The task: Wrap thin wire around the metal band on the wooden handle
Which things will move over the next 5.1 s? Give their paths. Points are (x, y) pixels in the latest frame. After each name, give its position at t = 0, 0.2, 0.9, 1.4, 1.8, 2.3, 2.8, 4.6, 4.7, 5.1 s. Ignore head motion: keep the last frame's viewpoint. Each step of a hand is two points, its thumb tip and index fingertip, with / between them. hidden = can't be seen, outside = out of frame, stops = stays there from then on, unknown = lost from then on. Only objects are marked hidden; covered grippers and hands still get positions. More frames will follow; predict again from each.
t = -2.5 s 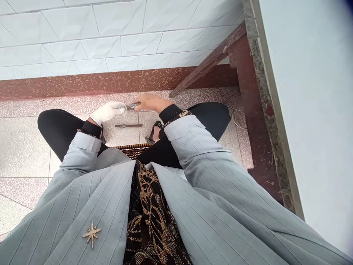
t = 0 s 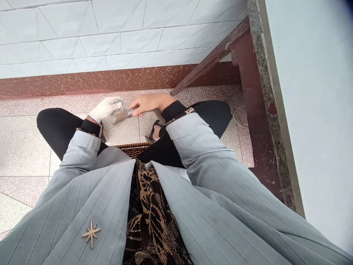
wooden handle with metal band: (131, 113) (138, 82) (134, 101) (137, 80) (136, 88) (131, 110) (136, 86) (140, 81) (142, 78) (136, 96)
small spool of thin wire: (121, 105) (119, 102) (126, 111) (120, 103) (125, 111) (119, 102) (127, 108) (121, 103) (121, 104) (127, 112)
left hand: (122, 105)/(122, 108) (124, 102)/(123, 107) (128, 112)/(126, 116) (124, 103)/(124, 107) (129, 112)/(127, 116) (122, 103)/(121, 106) (130, 110)/(128, 114) (125, 104)/(124, 109) (126, 105)/(125, 110) (131, 113)/(128, 117)
right hand: (130, 116)/(131, 115) (132, 84)/(135, 90) (133, 106)/(136, 106) (132, 83)/(135, 88) (130, 91)/(134, 93) (130, 115)/(131, 114) (129, 89)/(133, 94) (136, 82)/(138, 87) (137, 79)/(138, 86) (132, 101)/(136, 100)

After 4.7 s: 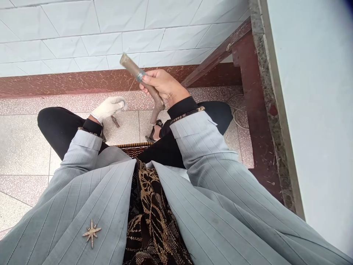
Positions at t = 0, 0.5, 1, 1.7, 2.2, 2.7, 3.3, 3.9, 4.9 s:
wooden handle with metal band: (142, 78) (136, 95) (135, 95) (135, 117) (140, 83) (135, 112) (142, 77) (134, 114) (134, 106)
small spool of thin wire: (122, 104) (127, 112) (119, 102) (124, 110) (125, 107) (126, 113) (126, 109) (122, 106) (125, 109)
left hand: (126, 104)/(125, 109) (131, 113)/(128, 117) (123, 103)/(122, 107) (126, 111)/(125, 114) (129, 108)/(127, 113) (128, 114)/(125, 116) (131, 109)/(129, 114) (124, 107)/(123, 111) (127, 110)/(125, 114)
right hand: (137, 79)/(139, 86) (133, 101)/(136, 100) (130, 100)/(132, 102) (136, 121)/(137, 120) (133, 87)/(141, 90) (136, 116)/(136, 115) (136, 77)/(137, 82) (135, 119)/(134, 118) (133, 111)/(134, 110)

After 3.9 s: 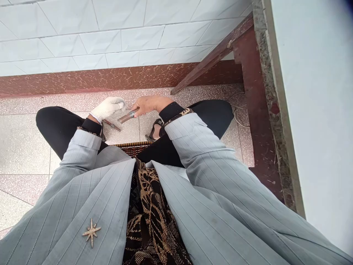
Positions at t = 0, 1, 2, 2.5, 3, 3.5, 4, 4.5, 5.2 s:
wooden handle with metal band: (133, 113) (133, 105) (134, 97) (136, 94) (137, 88) (134, 115) (140, 80) (135, 116) (140, 80)
small spool of thin wire: (121, 105) (125, 108) (126, 110) (122, 103) (129, 111) (122, 105) (128, 108) (125, 109) (128, 108)
left hand: (124, 106)/(123, 110) (126, 109)/(125, 113) (128, 112)/(125, 115) (127, 103)/(126, 109) (135, 111)/(130, 117) (125, 106)/(124, 109) (132, 109)/(130, 114) (127, 111)/(125, 114) (130, 109)/(130, 114)
right hand: (135, 118)/(134, 117) (133, 110)/(134, 109) (133, 103)/(137, 103) (133, 99)/(134, 100) (133, 93)/(137, 94) (134, 119)/(134, 119) (135, 83)/(139, 88) (136, 121)/(138, 120) (135, 82)/(138, 87)

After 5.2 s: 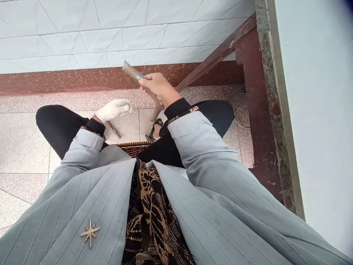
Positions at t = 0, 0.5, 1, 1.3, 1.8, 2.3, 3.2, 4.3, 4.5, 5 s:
wooden handle with metal band: (141, 79) (136, 117) (139, 78) (136, 98) (142, 78) (134, 109) (134, 103) (134, 110) (134, 111) (136, 86)
right hand: (136, 81)/(138, 86) (137, 121)/(138, 120) (135, 77)/(138, 84) (135, 103)/(136, 103) (134, 80)/(139, 88) (137, 113)/(139, 114) (134, 108)/(136, 107) (136, 115)/(136, 113) (135, 115)/(135, 114) (130, 87)/(136, 94)

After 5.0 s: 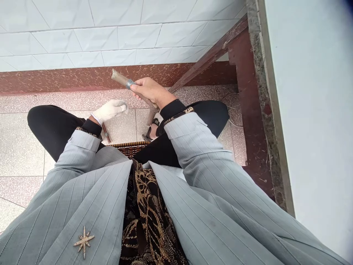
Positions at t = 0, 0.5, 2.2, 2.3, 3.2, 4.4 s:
wooden handle with metal band: (132, 86) (130, 116) (135, 80) (132, 85) (127, 111) (127, 114)
left hand: (128, 108)/(126, 114) (126, 115)/(122, 119) (126, 109)/(124, 114) (127, 112)/(125, 116) (119, 106)/(120, 109) (120, 108)/(120, 111)
right hand: (125, 87)/(131, 94) (133, 119)/(135, 120) (132, 79)/(130, 88) (128, 89)/(129, 94) (128, 116)/(132, 116) (128, 117)/(131, 119)

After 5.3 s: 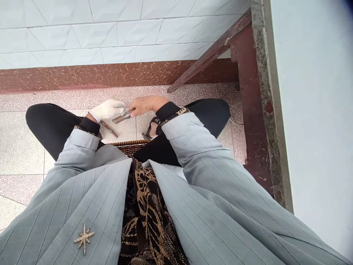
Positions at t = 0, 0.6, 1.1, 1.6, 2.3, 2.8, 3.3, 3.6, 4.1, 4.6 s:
wooden handle with metal band: (129, 114) (129, 93) (128, 101) (129, 108) (130, 96) (132, 109) (130, 92) (129, 107) (129, 112) (132, 89)
small spool of thin wire: (122, 110) (119, 102) (124, 110) (119, 103) (124, 110) (119, 104) (124, 110) (121, 110) (120, 105) (122, 108)
left hand: (122, 111)/(121, 115) (122, 103)/(122, 107) (125, 112)/(124, 115) (121, 104)/(121, 108) (126, 111)/(124, 115) (121, 106)/(121, 108) (126, 111)/(125, 115) (122, 111)/(122, 115) (121, 106)/(122, 108) (124, 109)/(124, 112)
right hand: (132, 116)/(133, 118) (128, 98)/(130, 99) (130, 106)/(132, 106) (129, 112)/(132, 112) (131, 101)/(134, 101) (134, 113)/(131, 113) (129, 97)/(132, 97) (131, 111)/(132, 111) (130, 117)/(134, 118) (131, 95)/(135, 96)

